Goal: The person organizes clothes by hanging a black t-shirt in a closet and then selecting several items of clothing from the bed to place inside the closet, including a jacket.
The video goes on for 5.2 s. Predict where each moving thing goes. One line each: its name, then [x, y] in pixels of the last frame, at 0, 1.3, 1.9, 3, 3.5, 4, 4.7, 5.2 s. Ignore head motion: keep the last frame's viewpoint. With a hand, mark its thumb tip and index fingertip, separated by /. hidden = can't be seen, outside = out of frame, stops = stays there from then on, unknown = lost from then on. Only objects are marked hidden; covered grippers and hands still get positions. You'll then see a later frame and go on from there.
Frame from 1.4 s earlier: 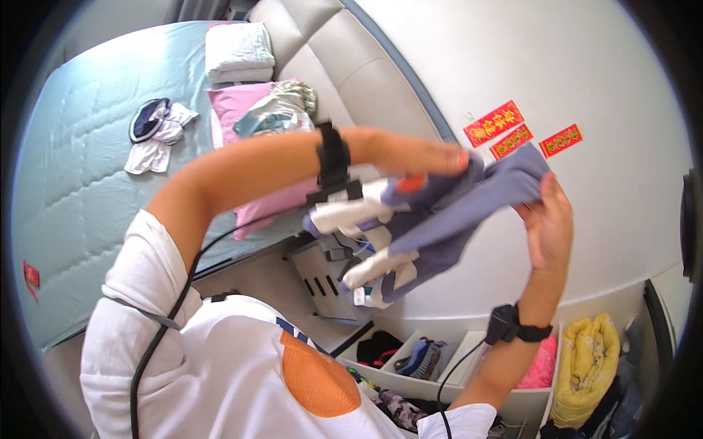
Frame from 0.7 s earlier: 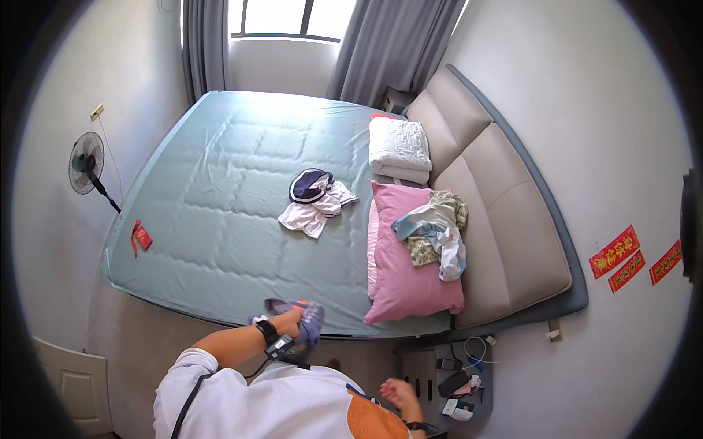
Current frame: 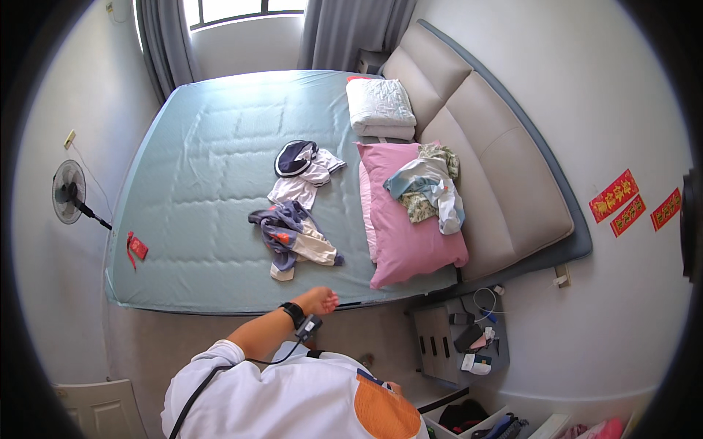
black pants with yellow lettering: hidden hidden hidden hidden [581, 429] [555, 410] [539, 365] [378, 236]
dark navy sweatshirt: hidden hidden hidden hidden hidden [599, 421] outside [605, 274]
left hand: [332, 293]/[336, 294] [517, 381]/[516, 383] [553, 416]/[548, 419] outside [585, 409]/[584, 421] [566, 417]/[563, 428] [521, 351]/[532, 353] [345, 243]/[345, 226]

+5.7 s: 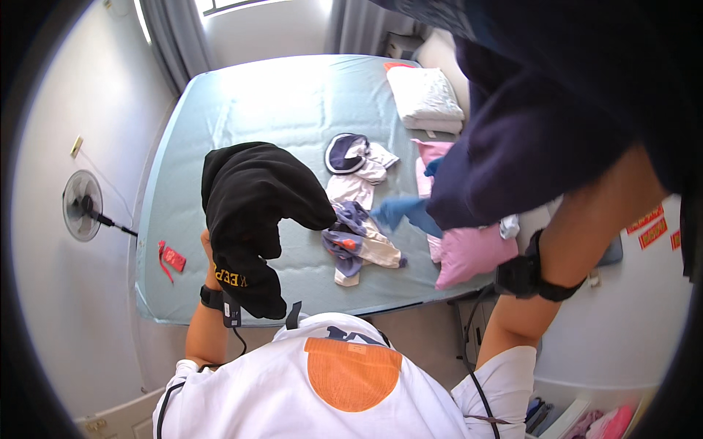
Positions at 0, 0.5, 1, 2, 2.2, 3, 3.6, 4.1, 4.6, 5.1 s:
black pants with yellow lettering: [253, 209] [168, 284] [175, 305] [293, 228] [321, 215] [315, 144] [306, 154] [336, 241] [389, 206] [381, 220]
dark navy sweatshirt: [549, 121] [209, 68] [212, 214] [218, 221] stops
blue pants: [406, 213] [234, 166] [230, 252] [240, 227] stops
left hand: [234, 234]/[232, 218] [166, 314]/[161, 297] [164, 333]/[165, 310] [285, 244]/[272, 216] [296, 238]/[290, 216] [234, 101]/[240, 95] [290, 33]/[295, 24] [297, 146]/[303, 138] [368, 237]/[359, 210] [377, 227]/[386, 210]

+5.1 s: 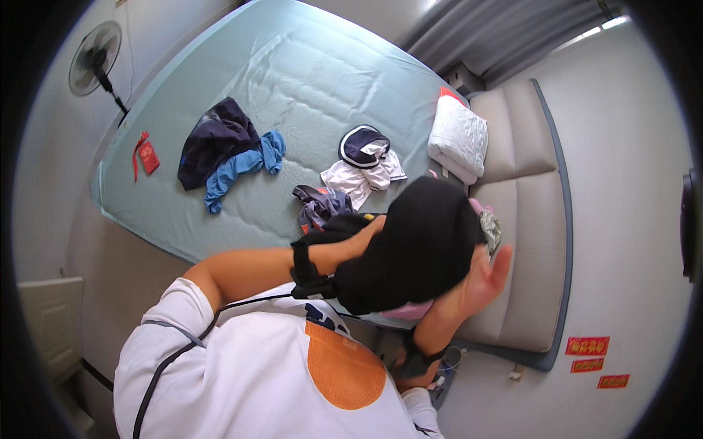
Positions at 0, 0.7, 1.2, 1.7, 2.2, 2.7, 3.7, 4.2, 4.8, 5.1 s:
black pants with yellow lettering: [412, 244] [368, 243] [328, 228] [380, 193] [409, 246] [411, 234] [308, 206] [218, 283] [124, 362] [78, 364]
left hand: [403, 248]/[417, 235] [358, 226]/[362, 222] [342, 192]/[348, 190] [348, 147]/[341, 144] [381, 176]/[377, 179] [392, 177]/[391, 182] [285, 161]/[314, 160] [135, 257]/[159, 220] [80, 357]/[82, 345] [76, 398]/[71, 378]
right hand: [504, 237]/[474, 213] [418, 224]/[413, 219] [364, 221]/[367, 220] [435, 188]/[440, 201] [487, 198]/[473, 207] [484, 199]/[469, 199] [300, 296]/[292, 283] [321, 212]/[284, 221] [127, 318]/[121, 302] [57, 306]/[49, 291]

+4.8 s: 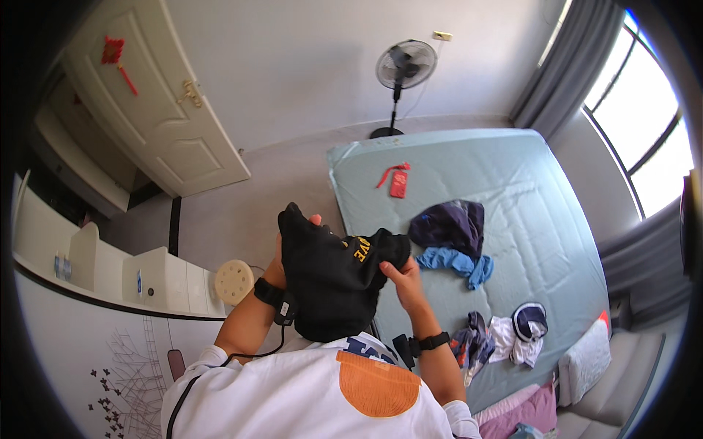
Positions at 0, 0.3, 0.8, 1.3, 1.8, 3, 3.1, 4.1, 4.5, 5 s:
black pants with yellow lettering: [335, 274] [311, 226] [296, 170] [282, 175] [217, 169] [148, 143] [148, 142] [140, 143] [156, 154] [181, 152]
left hand: [291, 219]/[320, 223] [218, 212]/[239, 204] [189, 226]/[192, 209] [195, 244]/[199, 225] [137, 150]/[149, 139] [64, 147]/[64, 146] [65, 146]/[65, 145] [59, 146]/[58, 150] [68, 146]/[71, 152] [84, 141]/[92, 139]
right hand: [385, 264]/[387, 250] [350, 185]/[354, 171] [304, 103]/[303, 93] [248, 107]/[241, 104] [182, 118]/[170, 119] [171, 24]/[152, 28] [173, 22]/[153, 27] [175, 25]/[154, 35] [182, 39]/[167, 44] [165, 40]/[161, 51]

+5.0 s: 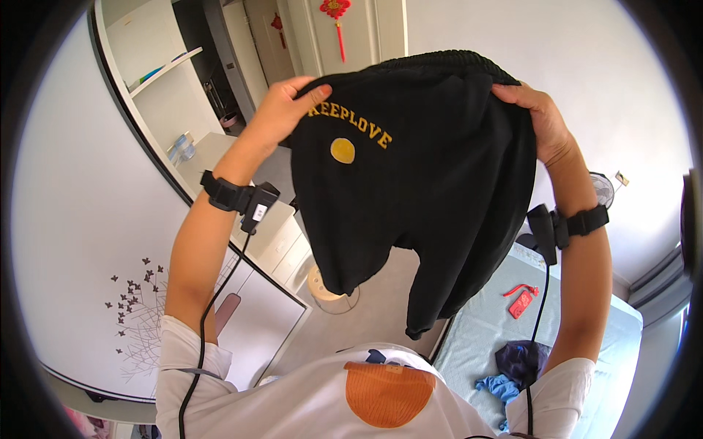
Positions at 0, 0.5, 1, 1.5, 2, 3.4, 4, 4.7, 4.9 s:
purple and cream sweatshirt: hidden hidden outside outside outside outside [480, 435] outside outside
black pants with yellow lettering: [412, 176] [458, 207] [497, 257] [517, 385] outside outside stops
left hand: [332, 90]/[335, 93] [463, 188]/[467, 173] [511, 199]/[529, 207] [551, 385]/[554, 379] [506, 417]/[505, 417] [479, 368]/[477, 370] [505, 394]/[496, 394] outside [511, 435]/[510, 437]
right hand: [499, 86]/[485, 91] [465, 74]/[461, 63] [540, 304]/[512, 294] [498, 404]/[500, 387] outside outside [495, 418]/[492, 418] outside/[493, 437] outside

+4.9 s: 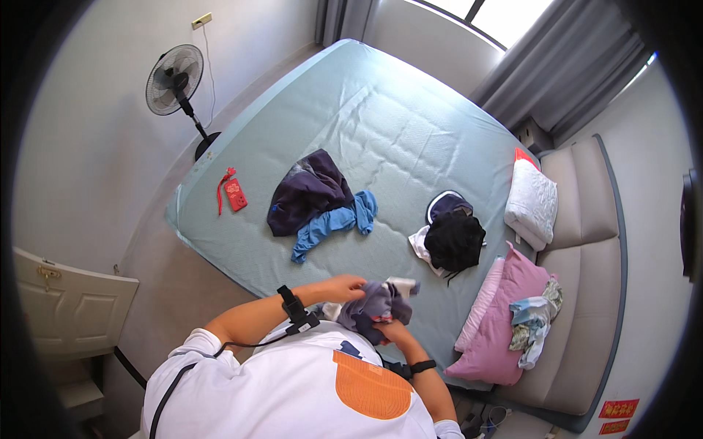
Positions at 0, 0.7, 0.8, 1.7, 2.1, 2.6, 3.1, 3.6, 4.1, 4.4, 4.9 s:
purple and cream sweatshirt: [376, 307] [454, 233] [456, 241] stops
blue pants: [335, 221] [335, 221] [335, 221] [346, 218] [373, 270] [397, 254] [458, 247] [472, 192] [494, 157] [510, 152] [506, 165]
left hand: [362, 295]/[367, 290] [297, 282]/[301, 281] [299, 278]/[302, 276] [347, 251]/[343, 255] [369, 238]/[377, 247] [375, 213]/[377, 216] [480, 233]/[487, 206] [459, 125]/[457, 124] [462, 58]/[457, 57] [463, 43]/[471, 45] [497, 69]/[503, 77]
right hand: [373, 324]/[375, 322] [436, 278]/[436, 275] [408, 300]/[408, 299] [356, 325]/[356, 324] [399, 267]/[390, 265] [465, 270]/[470, 256] [519, 217]/[514, 221] [582, 212]/[577, 230] [620, 208]/[612, 197] [637, 206]/[624, 196] [634, 212]/[619, 205]

